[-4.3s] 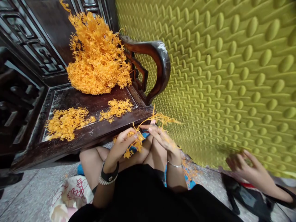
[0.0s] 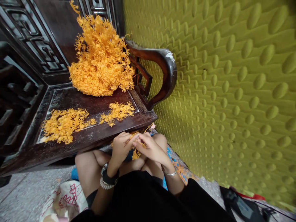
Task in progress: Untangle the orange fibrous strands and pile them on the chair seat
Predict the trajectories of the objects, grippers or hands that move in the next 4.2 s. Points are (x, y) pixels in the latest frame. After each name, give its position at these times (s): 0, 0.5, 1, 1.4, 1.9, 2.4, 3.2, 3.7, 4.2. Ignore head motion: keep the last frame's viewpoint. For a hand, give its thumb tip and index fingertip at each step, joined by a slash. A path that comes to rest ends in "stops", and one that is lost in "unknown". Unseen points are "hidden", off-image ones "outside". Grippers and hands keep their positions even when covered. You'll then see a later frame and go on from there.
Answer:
orange branching strand: (137, 147) (132, 147) (133, 144) (134, 148) (146, 141) (148, 136) (146, 139) (140, 138) (141, 147)
left hand: (137, 137)/(133, 145) (131, 129)/(130, 137) unknown
right hand: (133, 142)/(138, 146) (133, 139)/(136, 147) (138, 138)/(138, 145) (136, 138)/(137, 144) (150, 126)/(150, 134) (153, 122)/(150, 127) (151, 124)/(150, 129) (146, 127)/(144, 131) (136, 142)/(137, 146)

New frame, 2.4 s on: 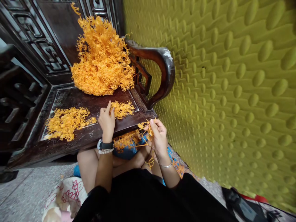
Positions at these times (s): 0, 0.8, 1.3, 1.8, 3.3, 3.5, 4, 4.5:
orange branching strand: (146, 134) (145, 137) (138, 136) (139, 145) (140, 135) (138, 135) (136, 141) (136, 141)
left hand: (113, 109)/(110, 102) (116, 108)/(113, 115) (123, 124)/(126, 127) (133, 133)/(130, 141) (125, 114)/(128, 113) (139, 131)/(138, 133) (133, 130)/(135, 138) (128, 127)/(130, 138)
right hand: (151, 120)/(149, 126) (150, 122)/(149, 128) (144, 125)/(143, 130) (134, 140)/(136, 144) (143, 124)/(145, 126) (140, 126)/(141, 125) (138, 129)/(141, 140) (143, 129)/(142, 140)

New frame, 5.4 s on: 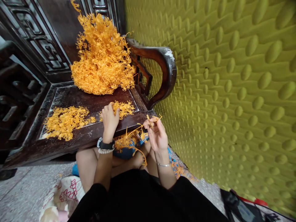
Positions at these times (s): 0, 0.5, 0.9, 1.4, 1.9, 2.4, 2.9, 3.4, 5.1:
orange branching strand: (140, 137) (136, 137) (135, 143) (142, 156) (144, 150) (145, 144) (152, 139) (189, 151) hidden
left hand: (117, 108)/(115, 104) (133, 132)/(133, 136) (128, 131)/(128, 142) (123, 132)/(118, 147) (118, 112)/(116, 117) (132, 135)/(139, 129) (133, 140)/(142, 140) (115, 136)/(120, 129) (129, 143)/(131, 134)
right hand: (157, 119)/(150, 122) (140, 124)/(136, 114) (132, 135)/(133, 136) (139, 137)/(145, 145) (145, 128)/(145, 133) (152, 122)/(149, 124) (167, 116)/(166, 117) (192, 129)/(188, 128) (130, 143)/(132, 143)

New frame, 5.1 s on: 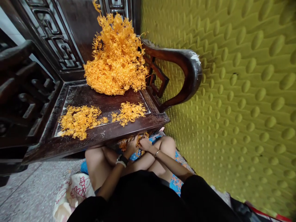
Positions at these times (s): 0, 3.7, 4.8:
orange branching strand: (140, 142) (157, 139) (159, 138)
right hand: (137, 145)/(140, 145) (166, 133)/(157, 147) (190, 113)/(177, 109)

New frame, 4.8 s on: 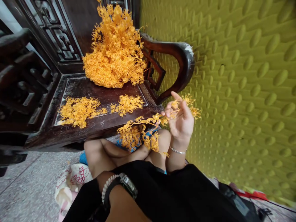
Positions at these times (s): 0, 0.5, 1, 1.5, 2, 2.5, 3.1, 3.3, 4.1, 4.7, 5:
orange branching strand: (156, 122) (154, 135) (147, 133) (143, 135) (142, 137) (148, 135) (145, 137) (149, 143) (144, 149) (147, 138) (144, 146)
right hand: (184, 98)/(173, 95) (153, 119)/(143, 113) (143, 122)/(133, 119) (143, 123)/(139, 131) (142, 131)/(144, 142) (154, 128)/(158, 139) (149, 130)/(154, 140) (168, 124)/(166, 135) unknown

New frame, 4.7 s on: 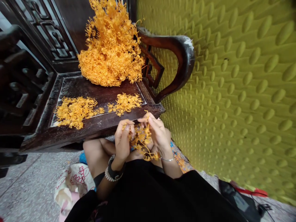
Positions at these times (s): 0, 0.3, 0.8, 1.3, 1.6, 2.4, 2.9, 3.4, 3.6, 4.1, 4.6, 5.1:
orange branching strand: (144, 139) (142, 147) (146, 150) (135, 138) (135, 144) (151, 134) (155, 127) (154, 125) (149, 128) (147, 130) (147, 131) (157, 129)
left hand: (129, 125)/(133, 125) (143, 131)/(140, 134) (121, 122)/(122, 136) (139, 138)/(132, 137) (140, 135)/(137, 136) (125, 116)/(131, 119) (131, 100)/(127, 94) (132, 108)/(136, 105) (139, 121)/(141, 116) (127, 107)/(116, 99) (144, 131)/(141, 139) (116, 126)/(119, 137)
right hand: (148, 119)/(140, 125) (141, 119)/(136, 127) (151, 112)/(151, 126) (140, 120)/(136, 124) (139, 122)/(138, 128) (170, 111)/(165, 119) (174, 106)/(169, 113) (171, 106)/(166, 113) (161, 109)/(157, 116) (156, 112)/(153, 118) (157, 112)/(155, 121) (194, 111)/(185, 118)

